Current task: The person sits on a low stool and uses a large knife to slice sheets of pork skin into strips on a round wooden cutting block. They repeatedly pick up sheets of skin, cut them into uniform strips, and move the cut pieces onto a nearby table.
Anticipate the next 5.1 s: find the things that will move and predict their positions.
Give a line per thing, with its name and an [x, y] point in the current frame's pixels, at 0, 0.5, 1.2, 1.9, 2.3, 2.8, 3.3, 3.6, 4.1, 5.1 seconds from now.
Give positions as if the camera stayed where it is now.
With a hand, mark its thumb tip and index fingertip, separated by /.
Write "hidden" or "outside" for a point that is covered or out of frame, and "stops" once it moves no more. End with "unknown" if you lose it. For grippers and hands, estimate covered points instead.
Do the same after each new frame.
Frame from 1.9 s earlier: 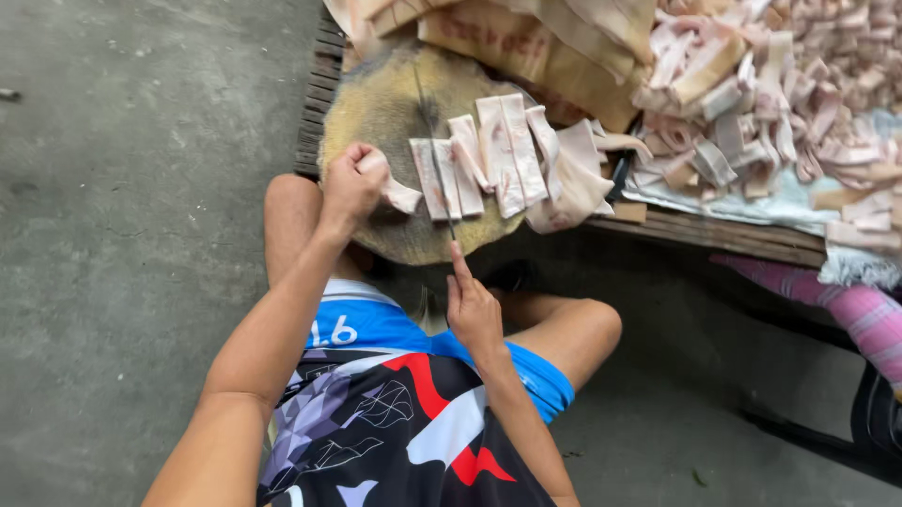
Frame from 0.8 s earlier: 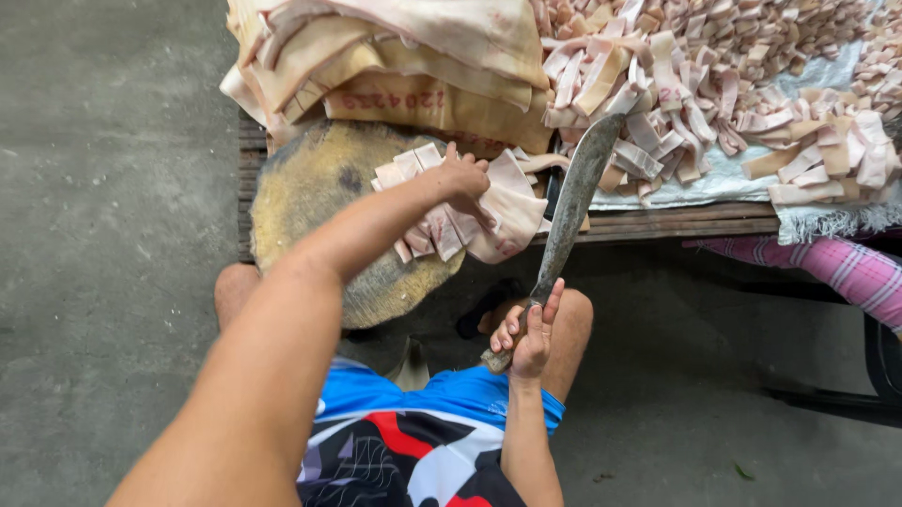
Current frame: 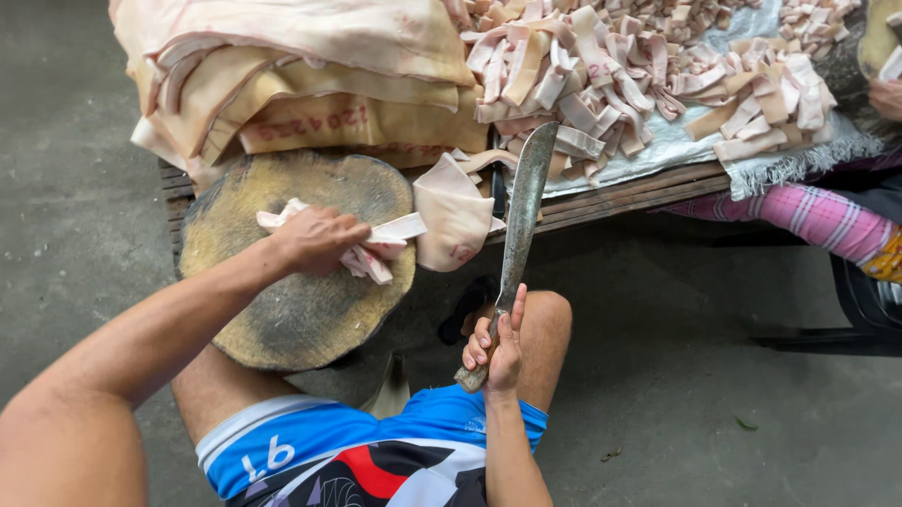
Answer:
large knife: [520, 232] [553, 223] [536, 224] [339, 250] [529, 183] [375, 229] [324, 226] [354, 193] [337, 238] [341, 251]
bunch of pork skin strips: [355, 245] [537, 53] hidden hidden hidden hidden hidden hidden hidden hidden
short pork skin sheet: [451, 218] [451, 218] [418, 195] [286, 285] [280, 284] stops
left hand: [339, 247]/[356, 234] [551, 2]/[536, 6] [393, 198]/[401, 174] [220, 297]/[217, 286] [199, 298]/[213, 283] [206, 294]/[231, 279] [210, 295]/[228, 277] [209, 296]/[220, 276] [227, 292]/[249, 275] [229, 290]/[261, 273]
right hand: [509, 317]/[523, 287] [531, 305]/[546, 279] [523, 318]/[538, 288] [385, 344]/[381, 308] [432, 401]/[445, 367] [411, 330]/[414, 293] [390, 353]/[388, 309] [393, 371]/[384, 351] [391, 354]/[388, 314] [395, 358]/[392, 319]

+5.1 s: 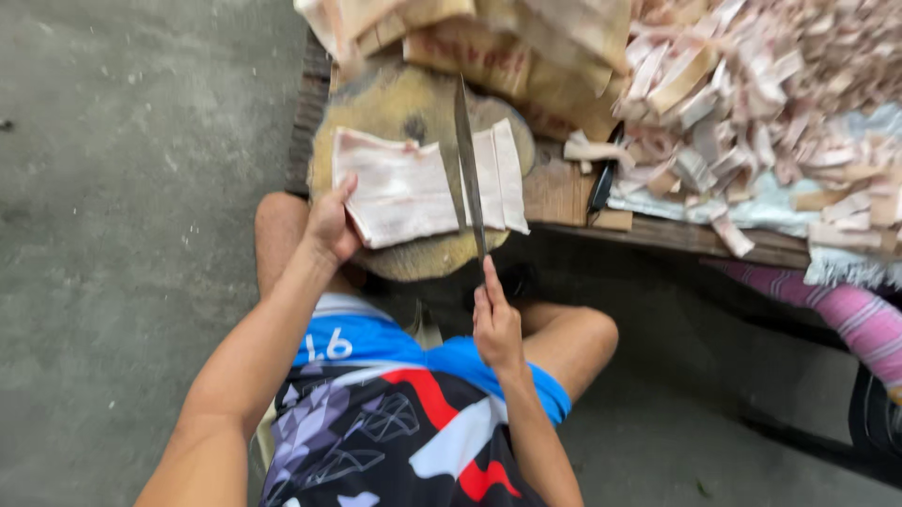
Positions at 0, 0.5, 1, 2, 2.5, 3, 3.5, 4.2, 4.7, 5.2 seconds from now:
large knife: [472, 183] [442, 187] [440, 188] [472, 209] [467, 211] [434, 185] [429, 193] [423, 191] [427, 184] [431, 177]
short pork skin sheet: [397, 190] [396, 191] [395, 188] [393, 220] [401, 205] [393, 208] [396, 205] [408, 208] [414, 205] [403, 197]
left hand: [353, 176]/[380, 174] [356, 176]/[376, 171] [356, 173]/[380, 167] [387, 216]/[407, 208] [359, 197]/[345, 175] [358, 186]/[357, 173] [355, 184]/[355, 171] [380, 182]/[377, 174] [381, 179]/[380, 172] [401, 224]/[403, 209]
right hand: [480, 298]/[490, 264] [456, 291]/[464, 253] [446, 301]/[456, 269] [473, 297]/[470, 284] [476, 300]/[489, 268] [454, 300]/[464, 261] [451, 306]/[459, 278] [445, 293]/[453, 256] [450, 299]/[456, 271] [455, 297]/[464, 261]

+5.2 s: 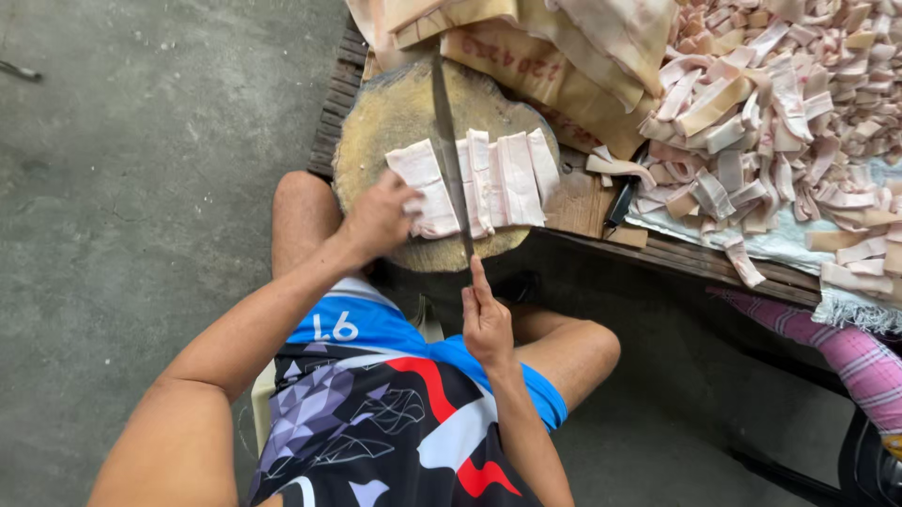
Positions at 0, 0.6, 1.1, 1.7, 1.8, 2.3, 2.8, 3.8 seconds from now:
large knife: [452, 169] [709, 171] [443, 190] [645, 208] [666, 215] [639, 212] [616, 213] [747, 259]
bunch of pork skin strips: [507, 180] [507, 180] [507, 180] [522, 192] [521, 188] [482, 187] [496, 187] [869, 133]
left hand: [417, 214]/[421, 198] [376, 243]/[374, 238] [430, 237]/[429, 205] [577, 217]/[607, 162] [562, 220]/[581, 179] [449, 233]/[504, 195] [448, 204]/[527, 225] [769, 124]/[780, 98]
right hand: [465, 292]/[477, 257] [492, 337]/[503, 301] [461, 291]/[476, 257] [584, 305]/[583, 272] [595, 302]/[595, 271] [575, 293]/[583, 268] [560, 287]/[572, 263] [656, 307]/[671, 284]

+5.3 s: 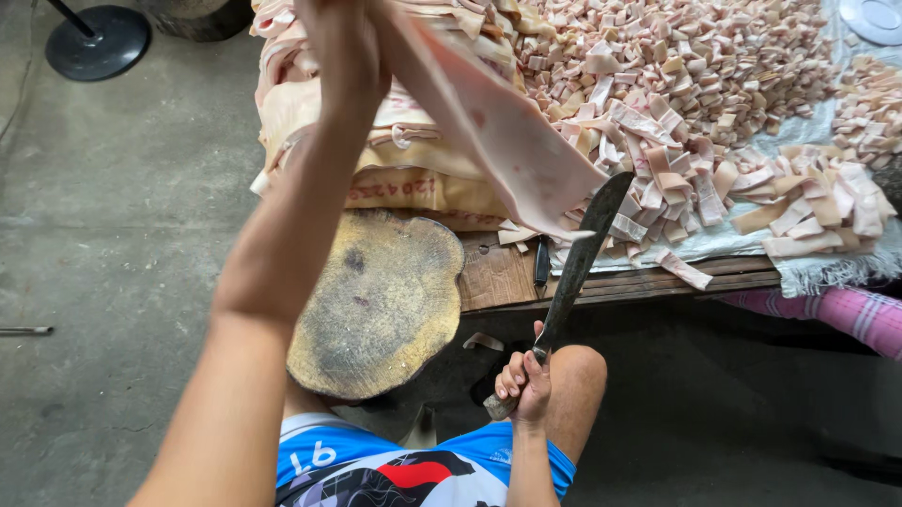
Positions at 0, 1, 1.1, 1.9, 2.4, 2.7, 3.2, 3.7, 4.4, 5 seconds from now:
large knife: [575, 275] [399, 256] [457, 221] [410, 305] [401, 289] [398, 287] [400, 296] [368, 282] [394, 276] [352, 255]
long pork skin sheet: [493, 127] [372, 296] [367, 288] [350, 303] [365, 305] [362, 308] [368, 315] [357, 310] [329, 330] [338, 323]
left hand: [364, 24]/[351, 5] [300, 324]/[302, 304] [286, 327]/[292, 307] [274, 326]/[268, 300] [292, 324]/[285, 309] [282, 325]/[283, 311] [288, 330]/[294, 320] [287, 337]/[289, 322] [294, 330]/[297, 316] [301, 324]/[304, 311]
right hand: [533, 353]/[539, 322] [441, 388]/[449, 345] [464, 415]/[488, 370] [445, 399]/[449, 360] [430, 389]/[434, 350] [432, 389]/[437, 349] [430, 384]/[432, 348] [402, 391]/[408, 350] [424, 371]/[425, 337] [417, 409]/[422, 363]

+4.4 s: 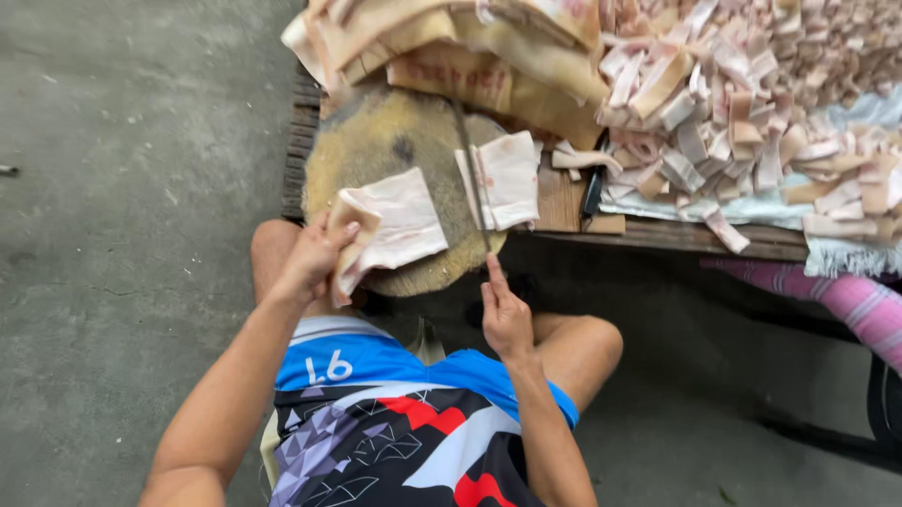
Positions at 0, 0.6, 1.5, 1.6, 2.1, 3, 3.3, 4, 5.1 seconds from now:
large knife: [474, 183] [458, 145] [471, 191] [471, 193] [430, 188] [438, 199] [462, 182] [677, 124] [476, 114]
long pork skin sheet: [390, 225] [402, 220] [413, 211] [409, 212] [400, 214] [374, 210] [379, 222] [389, 212] [388, 201]
left hand: [358, 217]/[359, 205] [367, 213]/[368, 201] [411, 230]/[378, 175] [392, 223]/[364, 183] [373, 198]/[363, 188] [330, 193]/[328, 175] [345, 197]/[344, 179] [347, 196]/[351, 179] [350, 200]/[352, 194]
right hand: [485, 283]/[493, 250] [493, 311]/[506, 269] [481, 279]/[491, 249] [480, 277]/[490, 248] [455, 294]/[461, 259] [465, 297]/[470, 265] [469, 303]/[482, 266] [512, 331]/[524, 307] [501, 320]/[517, 283]

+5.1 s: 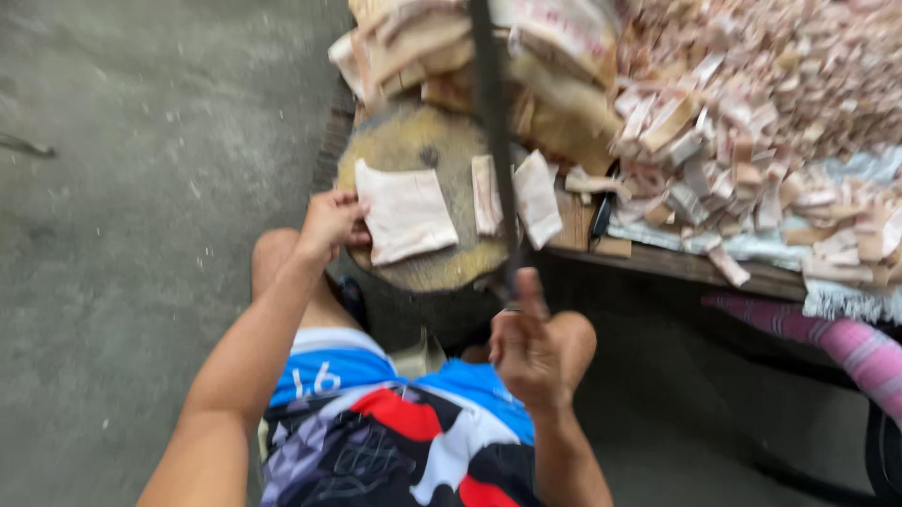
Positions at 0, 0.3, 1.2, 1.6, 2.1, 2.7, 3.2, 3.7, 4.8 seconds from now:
large knife: [496, 127] [432, 217] [435, 191] [438, 209] [442, 229] [628, 126] [411, 218] [430, 279] [408, 246]
long pork skin sheet: [404, 211] [407, 218] [417, 217] [423, 217] [409, 222] [395, 218] [396, 217] [402, 235] [398, 257]
left hand: [368, 209]/[371, 204] [370, 211]/[373, 208] [383, 204]/[383, 203] [385, 206]/[384, 204] [377, 208]/[375, 197] [325, 225]/[324, 218] [394, 202]/[379, 191] [389, 211]/[379, 199] [363, 247]/[362, 235]
right hand: [508, 324]/[526, 287] [449, 315]/[455, 282] [459, 311]/[466, 270] [464, 320]/[475, 288] [467, 308]/[472, 273] [487, 336]/[492, 306] [426, 314]/[436, 278] [457, 377]/[469, 335] [431, 336]/[441, 302]

